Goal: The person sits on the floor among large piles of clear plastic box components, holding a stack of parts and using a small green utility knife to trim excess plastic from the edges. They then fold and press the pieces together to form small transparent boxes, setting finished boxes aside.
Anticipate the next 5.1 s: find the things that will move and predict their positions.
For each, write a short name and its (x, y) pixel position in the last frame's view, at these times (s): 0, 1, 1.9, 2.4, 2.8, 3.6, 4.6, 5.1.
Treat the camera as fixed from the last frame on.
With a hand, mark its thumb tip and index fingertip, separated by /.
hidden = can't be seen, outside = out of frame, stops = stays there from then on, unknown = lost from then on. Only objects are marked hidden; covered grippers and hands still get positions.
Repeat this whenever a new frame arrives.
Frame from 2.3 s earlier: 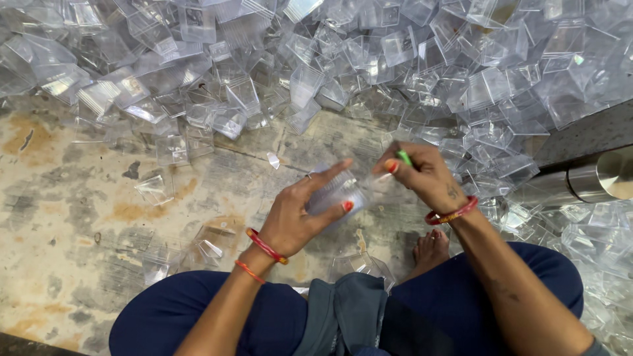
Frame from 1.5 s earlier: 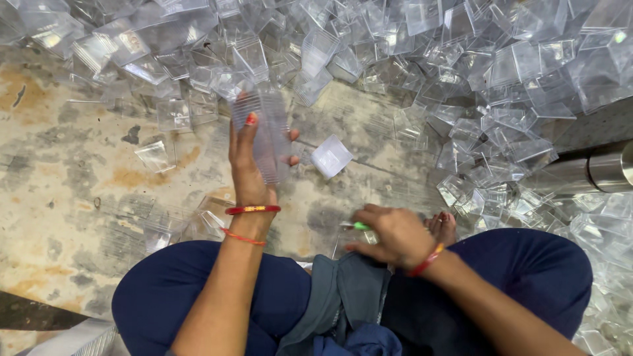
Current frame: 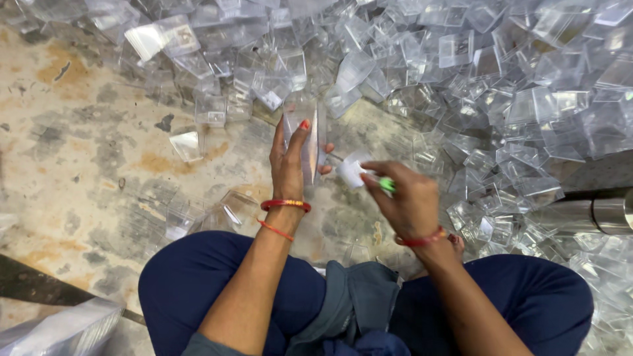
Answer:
green utility knife: (384, 183) (450, 219) (447, 162) (438, 153) (410, 179) (419, 209) (459, 207) (459, 169)
tall stack of clear plastic boxes: (302, 143) (339, 153) (374, 187) (334, 146) (300, 138) (331, 153) (362, 170) (378, 176)
clear plastic box: hidden hidden hidden hidden hidden hidden (487, 164) (447, 138)
left hand: (304, 127)/(295, 107) (340, 141)/(337, 109) (382, 192)/(395, 152) (343, 141)/(331, 105) (304, 122)/(282, 95) (315, 130)/(326, 106) (366, 160)/(372, 125) (391, 180)/(393, 133)
right hand: (363, 183)/(365, 171) (449, 174)/(426, 166) (424, 173)/(425, 138) (416, 145)/(414, 150) (378, 181)/(388, 169) (407, 223)/(415, 209) (484, 148)/(483, 159) (468, 137)/(460, 140)

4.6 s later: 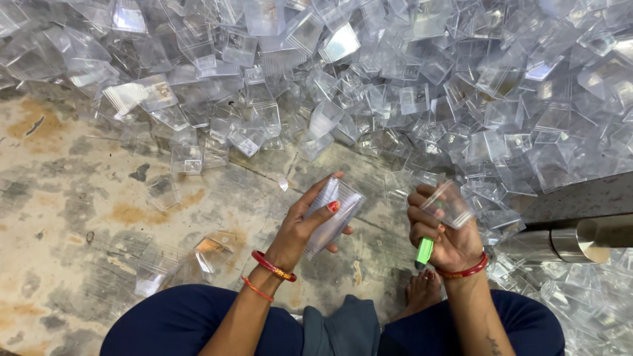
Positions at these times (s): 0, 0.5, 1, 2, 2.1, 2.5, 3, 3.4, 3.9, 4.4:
green utility knife: (426, 247) (424, 208) (414, 203) (395, 191) (396, 192) (391, 193) (389, 198) (396, 192) (412, 191) (433, 252)
tall stack of clear plastic boxes: (331, 216) (347, 221) (342, 205) (326, 185) (325, 185) (327, 186) (316, 188) (306, 189) (269, 185) (276, 208)
clear plastic box: (447, 205) (412, 179) (361, 185) hidden hidden hidden hidden hidden hidden hidden
clear plastic box: hidden hidden hidden (364, 192) (366, 193) (363, 196) (356, 194) (359, 182) (366, 193) (409, 218)
left hand: (334, 207)/(339, 172) (360, 225)/(359, 179) (358, 212)/(345, 155) (350, 205)/(317, 149) (351, 205)/(318, 149) (348, 206)/(318, 149) (339, 200)/(315, 151) (331, 192)/(304, 149) (270, 171)/(253, 149) (293, 211)/(255, 199)
right hand: (443, 190)/(443, 200) (429, 178)/(423, 181) (367, 166)/(370, 194) (372, 186)/(367, 185) (372, 187)/(367, 184) (368, 189)/(362, 189) (374, 183)/(366, 184) (376, 178)/(367, 175) (386, 192)/(377, 186) (432, 222)/(429, 225)

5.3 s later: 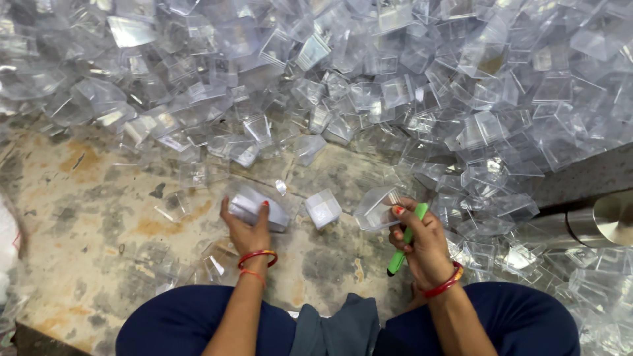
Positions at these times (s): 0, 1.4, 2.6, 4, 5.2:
green utility knife: (407, 240) (415, 240) (427, 294) (428, 266) (426, 297)
tall stack of clear plastic boxes: (259, 210) (295, 271) (353, 308) outside outside
left hand: (268, 202)/(222, 193) (285, 248)/(282, 213) (317, 274)/(357, 255) outside outside
right hand: (399, 211)/(390, 205) (404, 211)/(389, 206) (422, 264)/(386, 235) (441, 223)/(420, 228) (429, 261)/(418, 250)

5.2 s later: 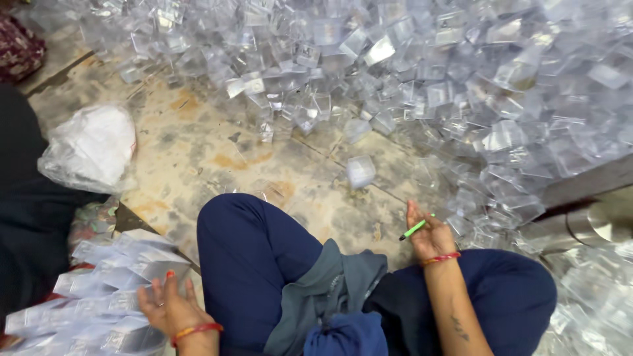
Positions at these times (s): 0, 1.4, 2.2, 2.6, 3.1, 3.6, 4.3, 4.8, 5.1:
green utility knife: (415, 228) (435, 156) (433, 154) (434, 156) (429, 151) (396, 169) (422, 156) (413, 146) (406, 138)
small stack of clear plastic boxes: hidden hidden hidden hidden hidden (308, 138) (337, 144) stops
clear plastic box: hidden hidden hidden hidden hidden hidden (413, 140) (391, 138) (378, 128)
left hand: (170, 275)/(139, 283) (302, 190)/(262, 152) (325, 133)/(318, 112) (373, 169)/(357, 139) (286, 184)/(266, 162) (299, 126)/(311, 127) (326, 124)/(348, 126) (332, 121)/(354, 130) (334, 117)/(356, 132)
right hand: (423, 201)/(416, 194) (447, 134)/(434, 129) (446, 133)/(431, 129) (442, 133)/(427, 130) (434, 131)/(422, 128) (381, 184)/(389, 170) (402, 149)/(414, 140) (400, 131)/(409, 115) (388, 138)/(401, 117)

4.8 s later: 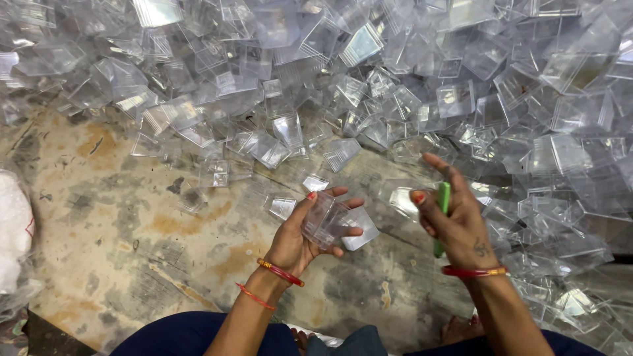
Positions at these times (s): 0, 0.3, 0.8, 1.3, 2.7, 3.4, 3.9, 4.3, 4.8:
green utility knife: (441, 216) (430, 208) (414, 217) (413, 226) (456, 231) (449, 219) hidden hidden hidden
small stack of clear plastic boxes: (324, 221) (328, 225) (339, 230) (330, 230) (348, 228) hidden hidden hidden hidden
clear plastic box: (404, 201) (382, 190) (377, 194) (359, 211) hidden hidden hidden hidden hidden
clear plastic box: hidden hidden hidden hidden (413, 198) (408, 193) (396, 193) stops
left hand: (309, 190)/(345, 189) (311, 190)/(347, 192) (319, 196)/(350, 202) (314, 198)/(348, 196) (357, 250)/(344, 240) (384, 248)/(363, 228) (384, 233)/(360, 220) (358, 204)/(360, 206) (360, 210)/(359, 194)
right hand: (417, 194)/(427, 160) (400, 209)/(416, 169) (386, 218)/(386, 210) (387, 222)/(374, 205) (439, 199)/(428, 194) (427, 195)/(420, 191) (401, 171)/(398, 163) (361, 184)/(360, 170) (364, 191)/(368, 171)

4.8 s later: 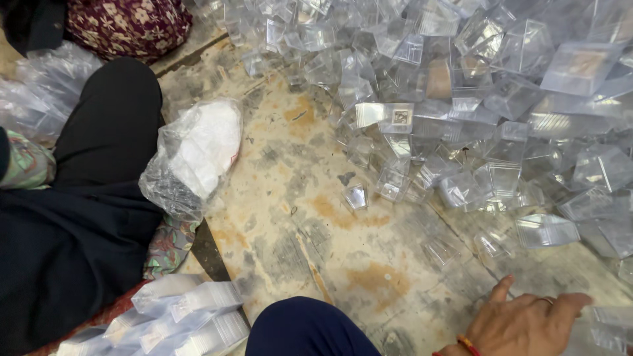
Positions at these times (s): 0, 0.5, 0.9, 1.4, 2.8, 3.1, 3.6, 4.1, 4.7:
green utility knife: hidden hidden hidden hidden outside outside outside (626, 296) (533, 255)
small stack of clear plastic boxes: hidden hidden hidden hidden (565, 339) (557, 337) (507, 299) (435, 242) (428, 225)
clear plastic box: (608, 331) (604, 329) (613, 330) outside hidden hidden hidden hidden hidden
left hand: (563, 329)/(565, 306) (566, 335)/(573, 302) (566, 354)/(575, 344) outside/(568, 282) outside/(591, 311) outside/(596, 311) (494, 257)/(558, 285) (411, 214)/(431, 209) (400, 188)/(422, 190)
right hand: (550, 296)/(565, 275) (523, 291)/(545, 269) (500, 333)/(515, 337) (590, 310)/(590, 302) outside/(590, 342) outside/(589, 345) outside (584, 290)/(583, 265) (510, 250)/(515, 242)

